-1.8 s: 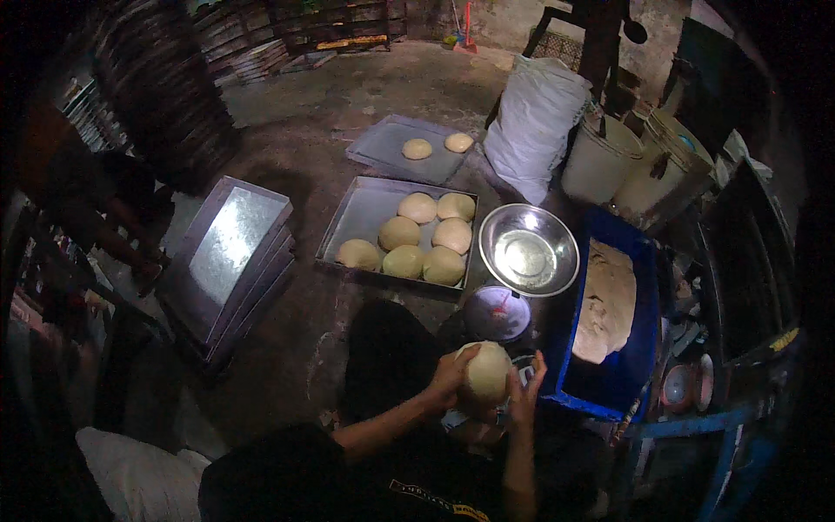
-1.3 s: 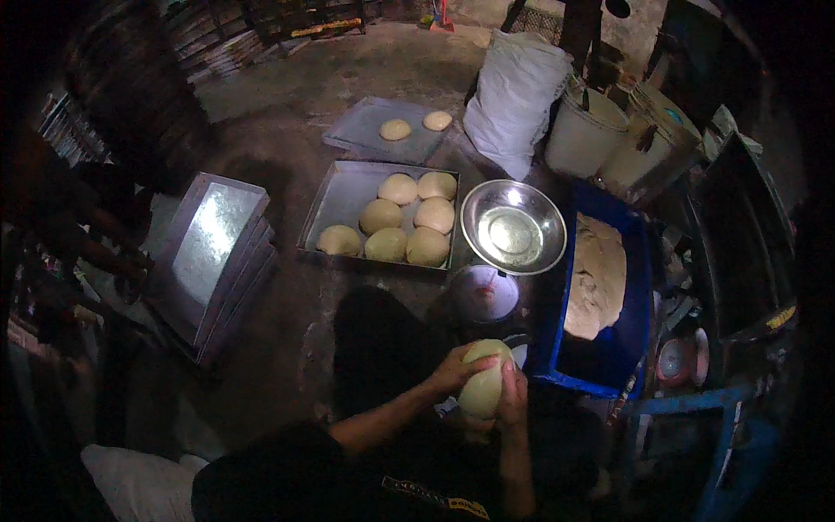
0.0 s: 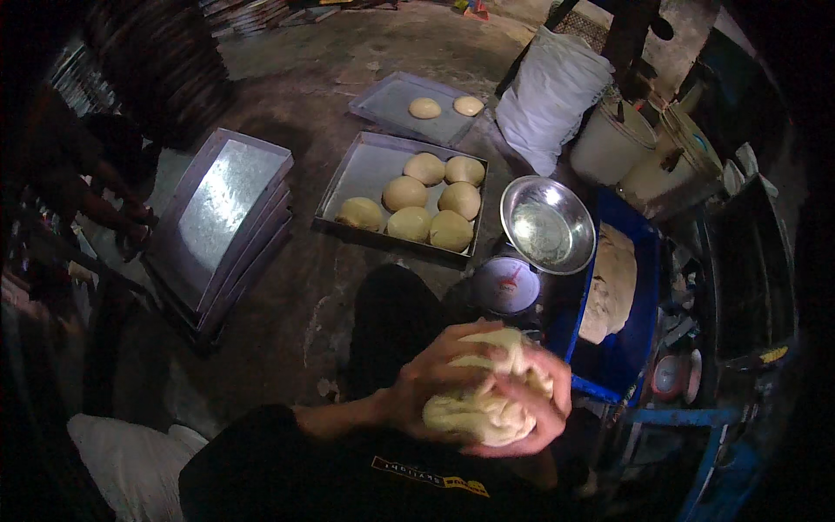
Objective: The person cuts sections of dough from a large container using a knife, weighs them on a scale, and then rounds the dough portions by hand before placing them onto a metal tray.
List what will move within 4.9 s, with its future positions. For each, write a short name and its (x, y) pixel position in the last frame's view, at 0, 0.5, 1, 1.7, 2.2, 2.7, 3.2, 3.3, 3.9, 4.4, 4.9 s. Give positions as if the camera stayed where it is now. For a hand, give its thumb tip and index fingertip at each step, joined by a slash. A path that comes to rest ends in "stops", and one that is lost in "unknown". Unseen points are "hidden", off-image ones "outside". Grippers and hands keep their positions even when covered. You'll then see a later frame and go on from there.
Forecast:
round dough ball: (485, 389) (430, 392) (423, 275) (370, 178) stops
left hand: (480, 432)/(487, 369) (436, 434)/(478, 364) (405, 247)/(420, 244) (343, 157)/(346, 168) (348, 213)/(332, 210) (329, 197)/(335, 195) (333, 207)/(333, 206) (327, 207)/(329, 208) (447, 209)/(444, 203) (490, 224)/(481, 220) (496, 218)/(492, 197)
right hand: (457, 447)/(508, 375) (431, 422)/(417, 397) (421, 208)/(397, 219) (385, 168)/(367, 173) (367, 215)/(369, 221) (363, 206)/(364, 206) (379, 227)/(379, 223) (396, 239)/(392, 235) (566, 352)/(571, 352) (589, 322)/(591, 323) (511, 254)/(514, 240)

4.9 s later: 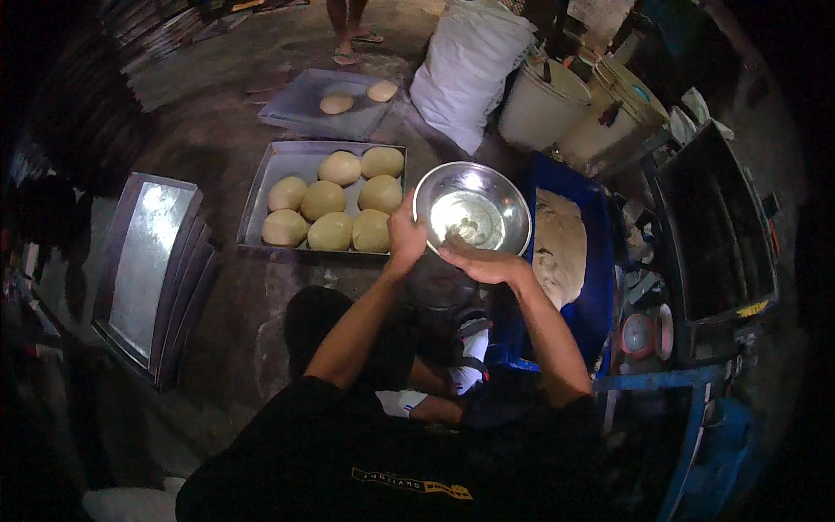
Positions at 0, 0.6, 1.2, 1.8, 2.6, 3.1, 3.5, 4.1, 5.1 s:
pale dough portion: hidden hidden (520, 302) (542, 278) (626, 252) (489, 226) (493, 243) stops
long knife: (600, 359) (600, 359) (600, 359) (583, 330) (556, 341) (551, 338) (571, 354) (575, 349) (560, 348)
left hand: (421, 212)/(414, 190) (423, 203)/(407, 184) (551, 325)/(562, 321) (551, 275)/(556, 262) (592, 238)/(626, 199) (477, 209)/(510, 199) (501, 226)/(530, 215) (524, 282)/(527, 273) (477, 226)/(500, 195)
right hand: (440, 253)/(444, 233) (444, 232)/(425, 229) (585, 369)/(604, 371) (581, 353)/(579, 353) (553, 358)/(541, 376) (547, 359)/(534, 372) (561, 376)/(547, 386) (557, 375)/(548, 379) (541, 363)/(530, 372)

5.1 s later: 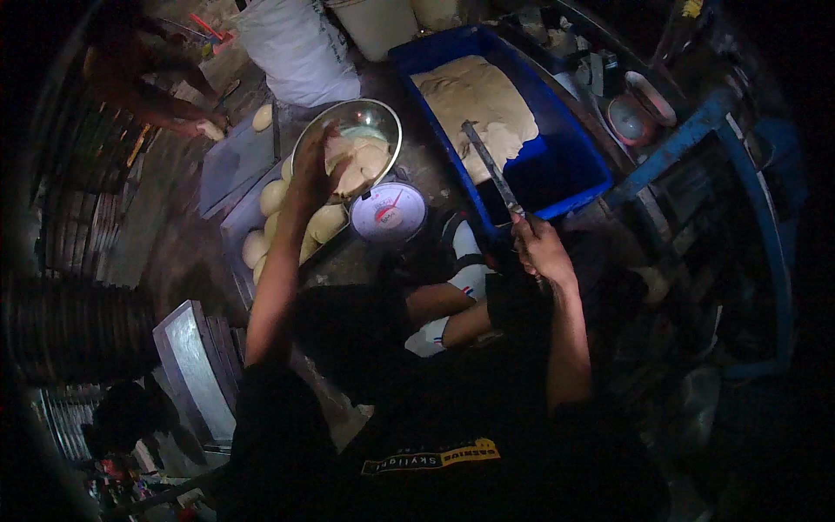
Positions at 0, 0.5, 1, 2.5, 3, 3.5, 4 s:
pale dough portion: (357, 162) (357, 162) (357, 162) (372, 132) (407, 235) (381, 281) (457, 267)
long knife: (505, 192) (512, 193) (587, 160) (576, 181) stops
left hand: (350, 158)/(340, 122) (353, 182)/(353, 149) (327, 171)/(324, 153) (382, 193)/(375, 189) (380, 221)/(392, 197) (364, 270)/(392, 262) (394, 268)/(390, 249)
right hand: (517, 217)/(517, 234) (527, 225)/(524, 241) (591, 200)/(596, 176) (355, 94)/(350, 107) (396, 198)/(396, 208) (432, 259)/(427, 247) (475, 241)/(461, 240)

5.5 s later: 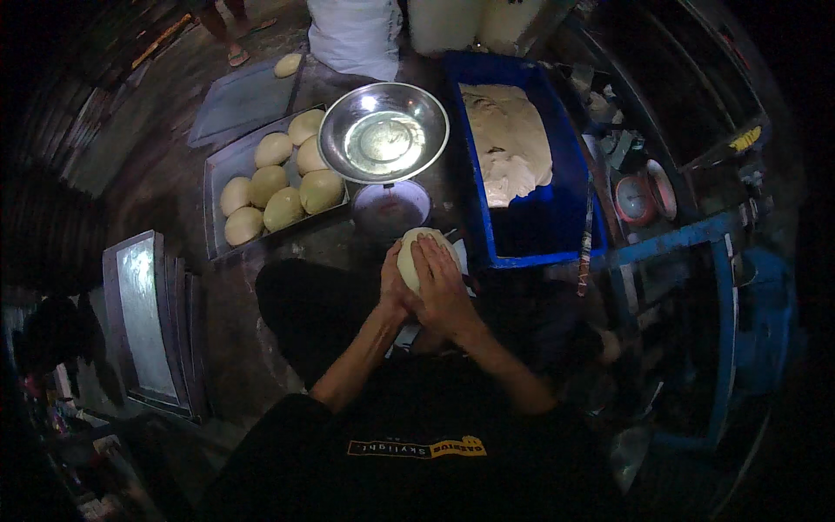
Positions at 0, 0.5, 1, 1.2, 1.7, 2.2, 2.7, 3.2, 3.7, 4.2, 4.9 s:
pale dough portion: (424, 260) (402, 275) (394, 270) (383, 273) (374, 275) (431, 269) (382, 279) (405, 297) (410, 305) (391, 314) (346, 294)
left hand: (398, 242)/(424, 237) (384, 252)/(409, 243) (375, 251)/(401, 244) (370, 254)/(396, 247) (365, 255)/(391, 254) (412, 272)/(410, 252) (368, 258)/(385, 255) (400, 275)/(403, 258) (388, 265)/(409, 267) (383, 269)/(404, 281) (330, 292)/(362, 261)
right hand: (408, 284)/(421, 244) (495, 254)/(502, 249) (393, 312)/(404, 270) (395, 302)/(412, 258) (416, 300)/(423, 270) (439, 257)/(434, 252) (421, 253)/(430, 229) (423, 271)/(415, 268) (420, 275)/(415, 267) (414, 277)/(401, 273) (392, 328)/(423, 215)

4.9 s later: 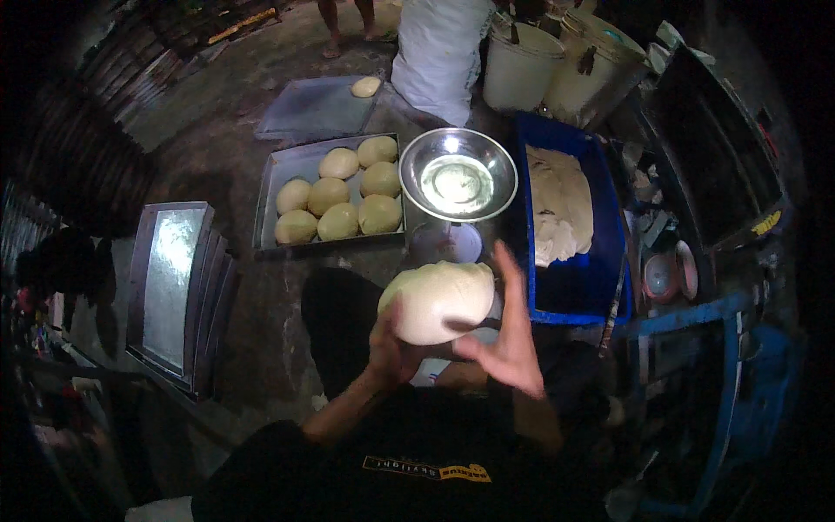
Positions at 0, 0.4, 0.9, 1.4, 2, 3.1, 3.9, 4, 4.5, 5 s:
pale dough portion: (438, 303) (414, 388) (341, 361) (344, 239) (303, 109) stops
rectangular metal tray: (331, 193) (331, 193) (331, 193) (331, 193) (331, 193) (318, 166) (318, 130) stops
rectangular metal tray: (168, 283) (168, 283) (168, 283) (168, 283) (168, 283) (168, 283) (168, 283) (168, 283) (186, 276) (222, 196)
left hand: (397, 304)/(427, 285) (421, 437)/(423, 402) (372, 381)/(400, 306) (324, 218)/(338, 216) (262, 173)/(281, 178) (322, 203)/(327, 202) (246, 211)/(259, 207) (209, 240)/(225, 231) (210, 275)/(212, 270) (235, 238)/(241, 235)
right hand: (453, 346)/(499, 255) (423, 439)/(434, 413) (333, 360)/(302, 326) (368, 220)/(346, 226) (331, 153)/(331, 164) (613, 341)/(615, 330) (558, 324)/(564, 319) (553, 319)/(559, 317) (545, 306)/(549, 300) (552, 314)/(552, 303)

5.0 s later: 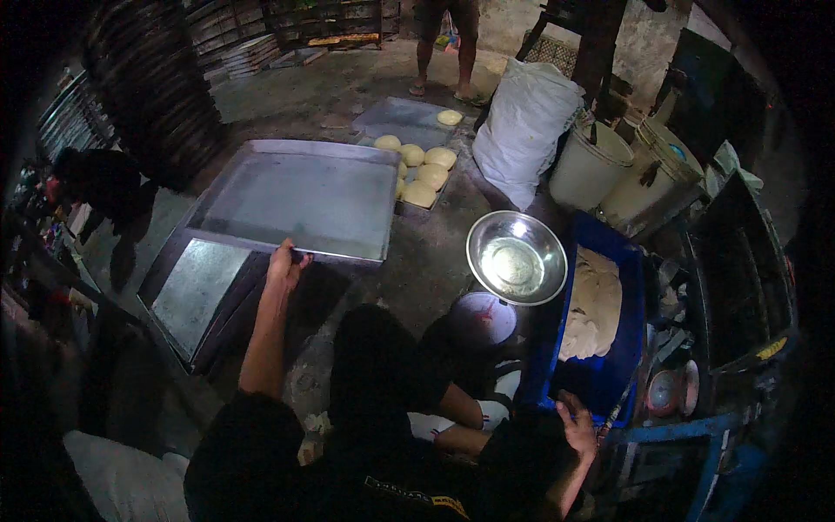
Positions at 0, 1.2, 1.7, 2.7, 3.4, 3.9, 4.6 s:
rectangular metal tray: (300, 200) (381, 251) (374, 257) (391, 264) (364, 255) (371, 245) (371, 245)
left hand: (294, 242)/(300, 242) (368, 286)/(374, 292) (370, 298)/(372, 310) (296, 301)/(305, 301) (343, 291)/(346, 294) (371, 252)/(374, 259) (472, 264)/(473, 240)
right hand: (561, 404)/(564, 395) (576, 418)/(581, 410) (558, 398)/(561, 391) (544, 410)/(558, 403) (540, 404)/(551, 400) (545, 397)/(552, 395) (490, 289)/(508, 279)

